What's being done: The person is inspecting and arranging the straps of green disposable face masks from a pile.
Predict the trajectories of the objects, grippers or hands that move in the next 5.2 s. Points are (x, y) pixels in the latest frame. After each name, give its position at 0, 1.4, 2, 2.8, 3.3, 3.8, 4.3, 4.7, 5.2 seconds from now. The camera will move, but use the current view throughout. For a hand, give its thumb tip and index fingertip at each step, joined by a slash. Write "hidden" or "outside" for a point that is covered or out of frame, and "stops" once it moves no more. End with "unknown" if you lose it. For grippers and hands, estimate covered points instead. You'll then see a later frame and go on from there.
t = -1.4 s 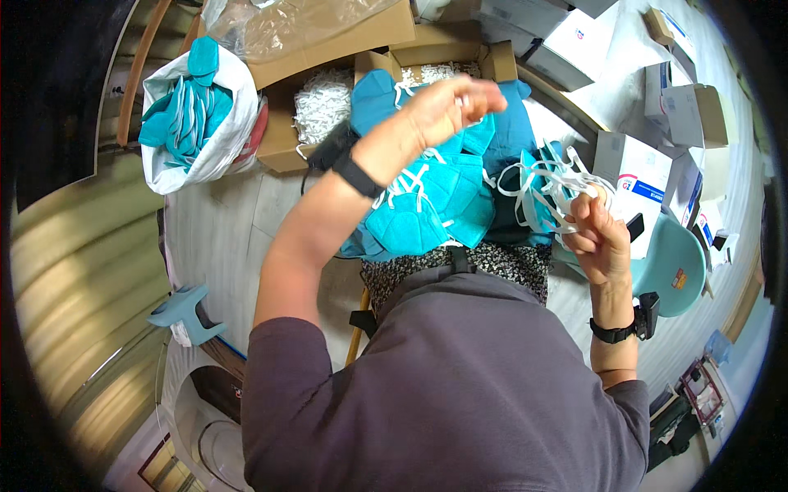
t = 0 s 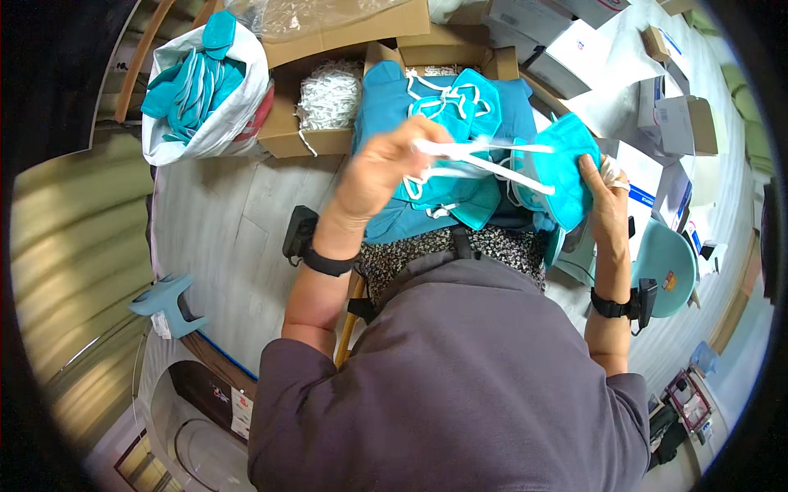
bunch of teal face masks: (542, 203) (579, 172) (537, 125) (558, 176) (585, 187) (546, 166) (595, 177) (602, 174) (553, 197)
teal face mask: (564, 170) (538, 185) (486, 169) hidden hidden hidden hidden hidden hidden
teal face mask: hidden (429, 162) (429, 162) (429, 162) (436, 172) (500, 173) (553, 165) (560, 165) (592, 180)
left hand: (418, 160)/(416, 172) (517, 220)/(496, 246) (506, 84)/(497, 67) (561, 157)/(564, 149) (434, 167)/(444, 146) (474, 147)/(473, 139) (513, 174)/(506, 162) (518, 192)/(514, 187) (460, 127)/(473, 154)
right hand: (584, 158)/(579, 157) (611, 197)/(622, 218) (560, 118)/(566, 137) (591, 215)/(562, 175) (673, 211)/(642, 160) (522, 191)/(536, 194) (579, 153)/(574, 158) (584, 155)/(582, 157) (609, 173)/(607, 169)

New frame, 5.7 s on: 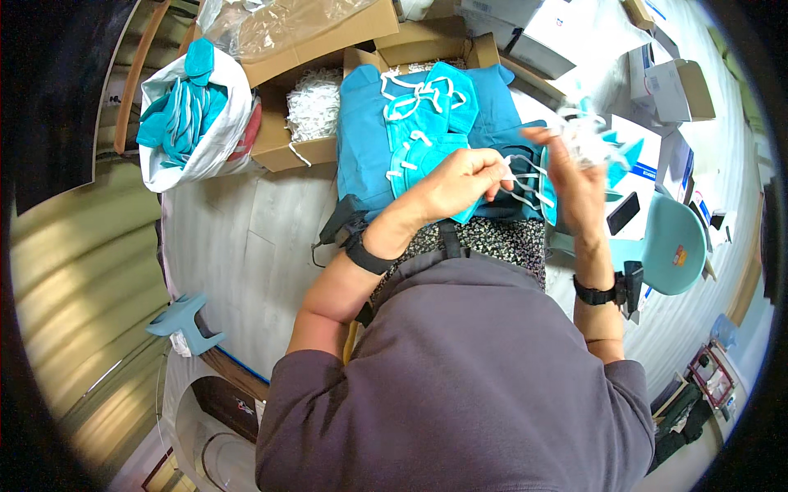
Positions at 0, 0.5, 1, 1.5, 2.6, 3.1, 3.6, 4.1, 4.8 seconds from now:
bunch of teal face masks: (597, 148) (537, 162) (533, 154) (499, 134) (563, 175) (566, 158) (562, 205) (579, 193) (529, 151)
teal face mask: (542, 182) (519, 224) (501, 176) (468, 146) hidden hidden hidden hidden hidden
teal face mask: hidden (427, 166) (427, 166) (427, 166) (440, 194) (516, 158) (557, 148) (555, 148) (521, 166)
left hand: (506, 170)/(505, 187) (505, 245)/(487, 253) (485, 141)/(472, 163) (462, 88)/(474, 79) (431, 167)/(429, 157) (483, 152)/(473, 142) (511, 202)/(508, 190) (480, 131)/(479, 164) (511, 214)/(488, 237)
right hand: (555, 140)/(541, 141) (559, 214)/(564, 210) (556, 147)/(559, 163) (514, 125)/(511, 130) (573, 181)/(569, 179) (530, 155)/(527, 148) (583, 135)/(575, 134) (625, 143)/(616, 150) (539, 209)/(540, 206)

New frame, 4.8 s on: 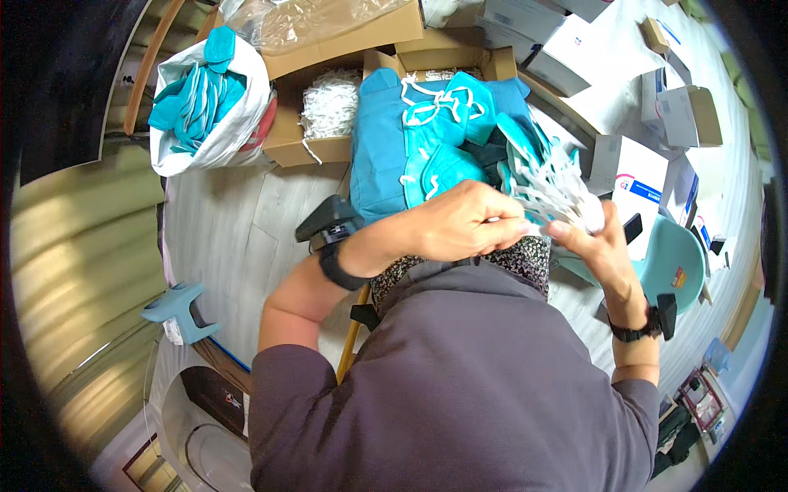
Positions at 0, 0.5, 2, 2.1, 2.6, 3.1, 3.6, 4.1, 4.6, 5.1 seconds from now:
bunch of teal face masks: (544, 166) (574, 174) (586, 161) (590, 162) (564, 172) (599, 186) (549, 150) (612, 180) (512, 161) (514, 168)
teal face mask: (536, 180) (515, 188) hidden hidden hidden hidden hidden hidden hidden hidden
teal face mask: (451, 172) hidden (544, 161) (548, 161) (599, 167) (558, 153) (504, 157) (558, 223) (465, 115) (491, 112)
left hand: (524, 226)/(500, 247) (484, 150)/(479, 176) (512, 161)/(506, 143) (518, 172)/(511, 152) (411, 114)/(418, 140) (512, 152)/(516, 183) (538, 204)/(522, 225) (470, 196)/(443, 224) (481, 61)/(476, 52) (500, 85)/(497, 88)
right hand: (550, 223)/(550, 220) (594, 177)/(594, 193) (565, 144)/(557, 145) (572, 142)/(563, 142) (611, 156)/(604, 155) (632, 154)/(614, 157) (546, 195)/(547, 189) (638, 191)/(635, 190) (528, 111)/(530, 123) (548, 138)/(553, 145)

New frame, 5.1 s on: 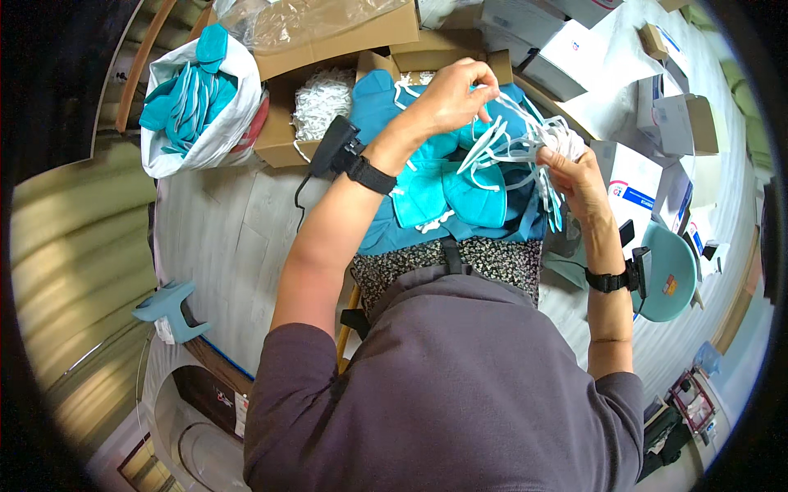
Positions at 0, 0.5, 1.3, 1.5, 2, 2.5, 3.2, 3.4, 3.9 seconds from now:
bunch of teal face masks: (507, 178) (517, 196) (601, 189) (538, 182) (535, 192) (532, 189) (542, 219) (538, 222) (542, 217)
teal face mask: (419, 197) (419, 197) (425, 192) (428, 197) (443, 212) (440, 210) (512, 179) (516, 181) (528, 179)
left hand: (497, 93)/(493, 96) (576, 141)/(574, 145) (413, 179)/(408, 156) (413, 192)/(411, 170) (424, 191)/(418, 186) (423, 196)/(415, 187) (496, 216)/(489, 204) (488, 212)/(484, 204) (473, 201)/(473, 210)
right hand: (544, 150)/(548, 156) (568, 186)/(558, 156) (624, 194)/(600, 182) (522, 195)/(507, 199) (466, 206)/(473, 197) (461, 197)/(468, 192) (559, 148)/(556, 145) (563, 149)/(558, 146) (580, 147)/(572, 142)

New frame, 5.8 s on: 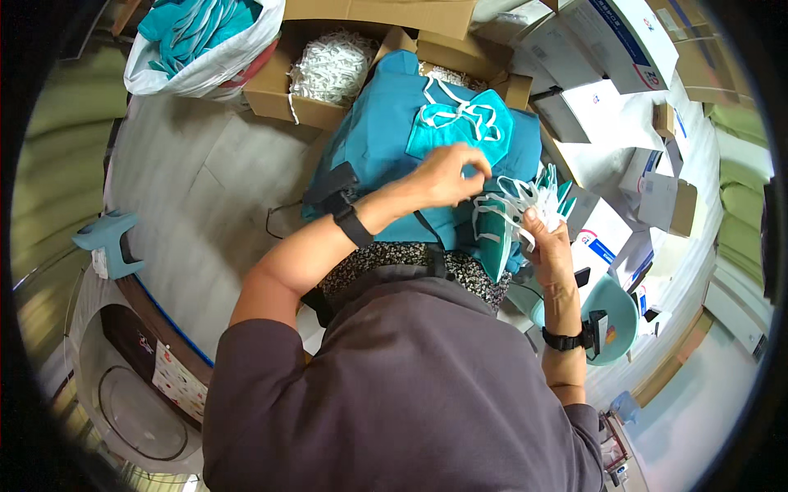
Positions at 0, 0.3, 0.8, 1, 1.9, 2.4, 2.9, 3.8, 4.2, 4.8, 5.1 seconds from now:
bunch of teal face masks: (539, 203) (525, 212) (549, 203) (559, 210) (522, 231) (550, 223) (546, 215) (536, 218) (524, 214) (527, 228) (529, 254)
teal face mask: (441, 133) (451, 141) (498, 191) (512, 199) (570, 227) (538, 177) (518, 189) (512, 202) (503, 189) hidden hidden
teal face mask: (490, 125) (490, 125) (490, 125) (490, 125) (490, 125) (490, 125) (490, 125) (490, 125) (477, 128) (518, 147) (558, 193)
left hand: (483, 179)/(485, 177) (471, 130)/(474, 119) (490, 132)/(491, 132) (460, 132)/(464, 115) (403, 121)/(410, 147) (537, 209)/(520, 218) (522, 240)/(501, 244) (479, 197)/(479, 202) (463, 112)/(454, 100) (481, 128)/(482, 114) (535, 169)/(533, 153)
right hand: (530, 209)/(526, 215) (524, 207)/(527, 213) (526, 196)/(525, 198) (539, 205)/(538, 202) (588, 215)/(584, 213) (590, 200)/(582, 199) (532, 236)/(530, 231) (526, 216)/(528, 228) (515, 208)/(514, 222) (584, 224)/(569, 218) (555, 219)/(565, 205)

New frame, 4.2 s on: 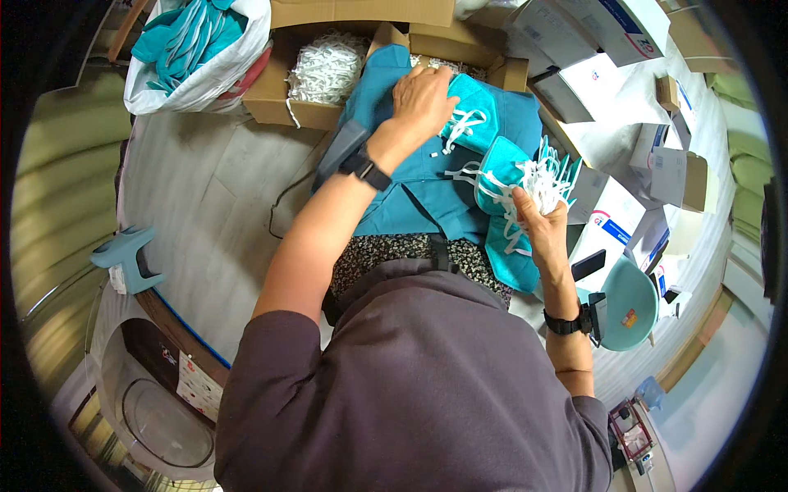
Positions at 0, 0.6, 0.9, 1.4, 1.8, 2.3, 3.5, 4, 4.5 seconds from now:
bunch of teal face masks: (527, 197) (532, 211) (534, 237) (528, 239) (535, 238) (593, 227) (559, 207) (545, 178) (532, 178)
teal face mask: (470, 113) (512, 128) (557, 181) (565, 186) (602, 218) (552, 184) (533, 165) hidden hidden
left hand: (457, 99)/(448, 88) (473, 112)/(472, 97) (531, 148)/(528, 132) (521, 194)/(514, 178) (438, 85)/(438, 123) (517, 149)/(512, 173) (483, 205)/(458, 218) (520, 183)/(535, 208) (457, 112)/(443, 113)
right hand: (517, 191)/(518, 206) (590, 203)/(575, 198) (558, 199)/(567, 183) (581, 185)/(576, 181) (605, 202)/(602, 207) (647, 217)/(635, 210) (604, 228)/(603, 246) (578, 194)/(583, 221) (567, 193)/(565, 206)

